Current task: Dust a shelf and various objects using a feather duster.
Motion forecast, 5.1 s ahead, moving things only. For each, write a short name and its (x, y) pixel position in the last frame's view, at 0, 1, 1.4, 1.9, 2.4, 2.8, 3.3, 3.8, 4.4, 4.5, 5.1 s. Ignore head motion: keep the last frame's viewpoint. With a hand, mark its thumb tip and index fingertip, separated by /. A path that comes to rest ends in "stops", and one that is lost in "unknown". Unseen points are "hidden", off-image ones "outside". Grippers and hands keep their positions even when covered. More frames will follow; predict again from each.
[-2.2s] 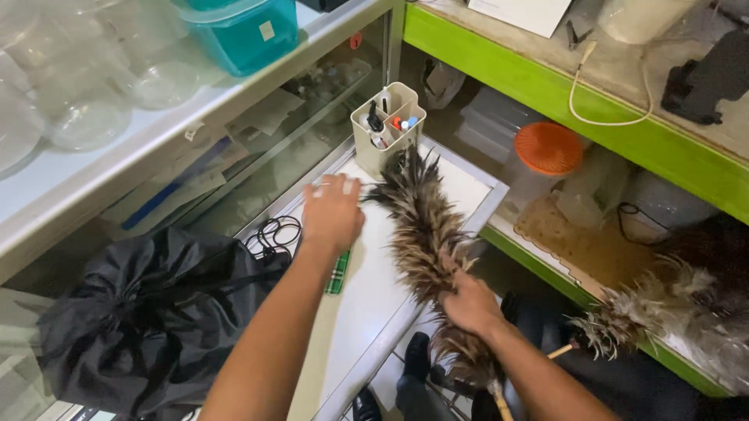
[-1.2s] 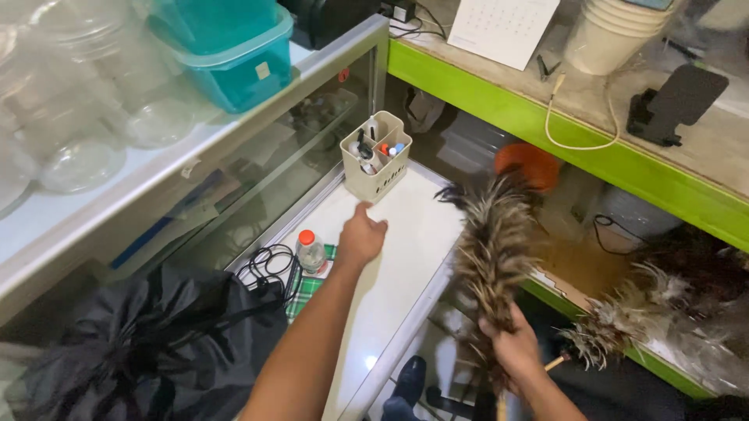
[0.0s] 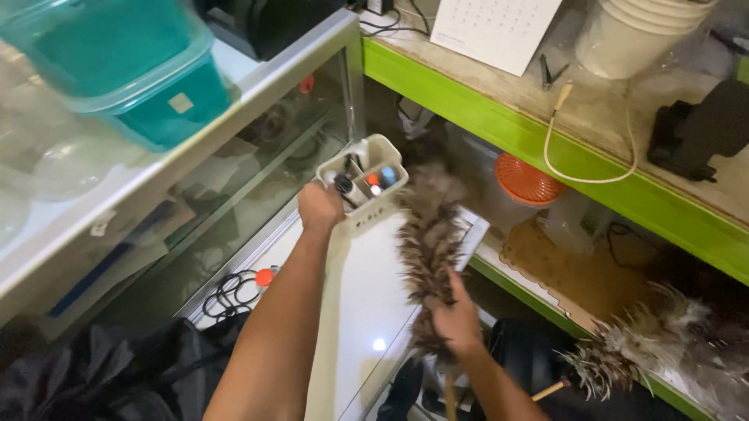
brown feather duster with wooden handle: (433, 269) (434, 272) (385, 276) (386, 265) (416, 258) (432, 251) (439, 254) (442, 249) (396, 260) (383, 259) (410, 268)
beige pen holder with markers: (364, 182) outside outside (344, 402) (342, 394) stops
left hand: (331, 185)/(327, 195) (301, 389)/(284, 349) (296, 343)/(289, 318) (341, 300)/(323, 275) (348, 318)/(328, 292) stops
right hand: (429, 300)/(449, 264) (460, 319)/(456, 278) (435, 322)/(421, 274) (429, 307)/(416, 265) (447, 315)/(436, 264) (439, 295)/(437, 257) (441, 295)/(443, 258) (445, 296)/(443, 258) (432, 307)/(420, 269) (429, 313)/(413, 272) (439, 326)/(431, 287)

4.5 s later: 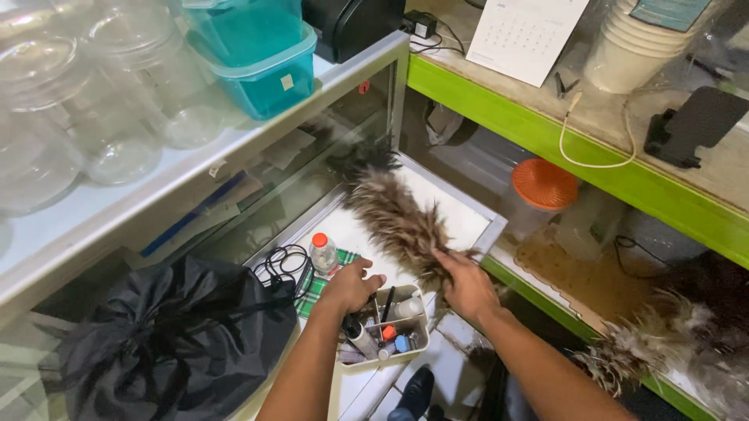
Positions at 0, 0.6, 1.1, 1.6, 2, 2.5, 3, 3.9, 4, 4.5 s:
brown feather duster with wooden handle: (415, 234) (438, 244) (421, 213) (432, 205) (423, 174) (434, 190) (430, 225) (409, 234) (408, 242) (416, 239)
right hand: (454, 282)/(441, 247) (462, 294)/(456, 262) (449, 271)/(444, 240) (455, 262)/(447, 232) (451, 247)/(447, 218) (446, 240)/(444, 212) (456, 273)/(449, 242) (440, 285)/(429, 250) (442, 289)/(430, 255) (455, 286)/(443, 255)

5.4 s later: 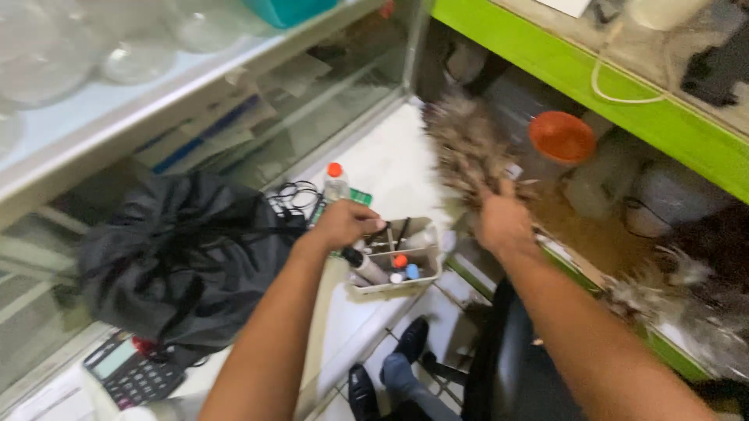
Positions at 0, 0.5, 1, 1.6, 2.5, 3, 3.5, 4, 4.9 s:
brown feather duster with wooden handle: (480, 175) (476, 182) (468, 192) (484, 204) (477, 213) (514, 175) (482, 177) (467, 192) (466, 242)
beige pen holder with markers: (393, 256) (392, 261) (386, 259) (390, 258) (408, 187) (418, 161) (402, 159) (379, 170) (397, 167)
left hand: (380, 229)/(375, 222) (377, 232)/(373, 231) (373, 228)/(370, 226) (376, 227)/(371, 228) (387, 156)/(386, 159) (392, 136)/(390, 136) (375, 137)/(375, 139) (356, 142)/(358, 143) (360, 142)/(360, 147)
right hand: (477, 223)/(473, 184) (478, 233)/(478, 200) (473, 245)/(478, 211) (495, 260)/(503, 232) (518, 290)/(518, 264) (533, 269)/(539, 245) (496, 222)/(503, 199) (485, 231)/(482, 215) (476, 267)/(482, 253)

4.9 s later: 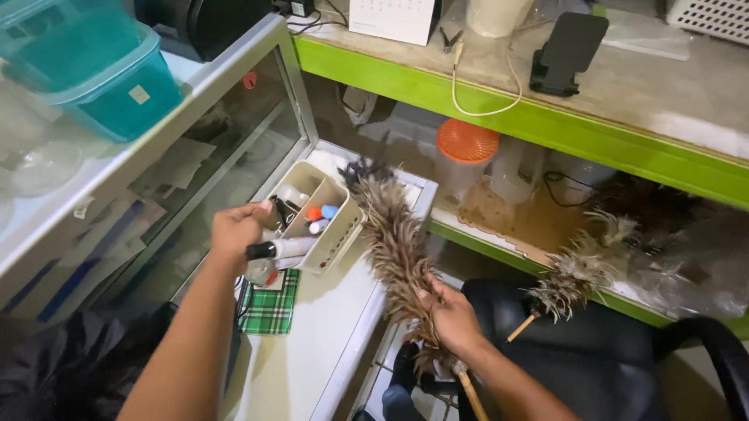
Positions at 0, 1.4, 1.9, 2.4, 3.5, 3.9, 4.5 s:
brown feather duster with wooden handle: (404, 269) (361, 248) (364, 247) (395, 231) (401, 240) (384, 264) (389, 279)
beige pen holder with markers: (314, 218) (290, 180) (296, 192) (320, 235) (340, 241) (328, 245) (323, 250)
left hand: (267, 207)/(271, 210) (263, 185)/(270, 192) (268, 196)/(275, 202) (295, 216)/(297, 213) (353, 204)/(329, 188) (336, 210)/(317, 191) (304, 219)/(297, 212)
right hand: (418, 293)/(423, 273) (390, 303)/(397, 276) (392, 308)/(401, 284) (439, 290)/(440, 267) (426, 281)/(417, 274) (416, 295)/(408, 284) (416, 317)/(419, 302)

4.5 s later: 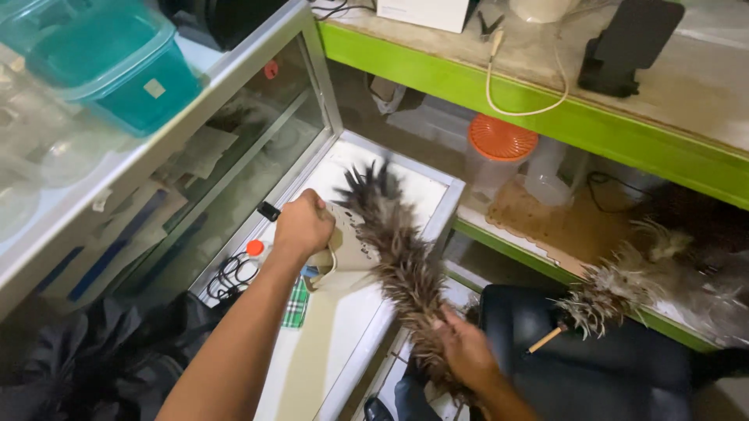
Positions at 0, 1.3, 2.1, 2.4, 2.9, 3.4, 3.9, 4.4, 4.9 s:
brown feather duster with wooden handle: (410, 281) (396, 290) (415, 289) (427, 279) (424, 272) (424, 237) (419, 217) (449, 219) (433, 221)
beige pen holder with markers: (342, 248) (315, 226) (341, 197) (330, 206) (330, 203) (327, 180) (327, 161) (317, 148) (324, 127)
left hand: (324, 215)/(318, 207) (338, 221)/(332, 214) (317, 142)/(319, 134) (307, 151)/(306, 147) (308, 161)/(301, 157) (324, 146)/(308, 152) (333, 197)/(348, 129) (338, 161)/(313, 108) (352, 139)/(320, 89)
right hand: (435, 325)/(440, 307) (438, 344)/(437, 326) (441, 325)/(434, 316) (465, 315)/(464, 292) (470, 322)/(469, 294) (468, 297)/(473, 279) (454, 266)/(459, 252) (479, 265)/(487, 258) (464, 273)/(473, 264)

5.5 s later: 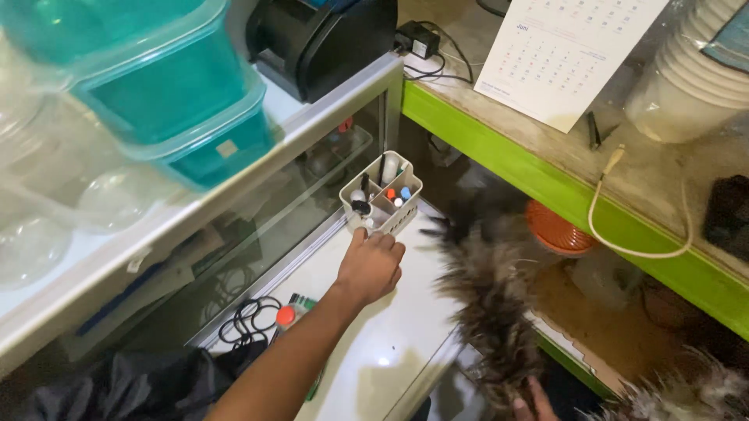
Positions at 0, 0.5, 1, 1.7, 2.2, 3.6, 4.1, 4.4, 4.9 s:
brown feather duster with wooden handle: (494, 322) (459, 358) (412, 366) outside outside outside outside outside outside
left hand: (396, 267)/(393, 252) (341, 264)/(343, 250) (372, 323)/(373, 300) (470, 364)/(470, 337) outside outside outside outside outside
right hand: (518, 391)/(532, 374) outside/(506, 412) outside/(444, 382) outside outside outside outside outside outside

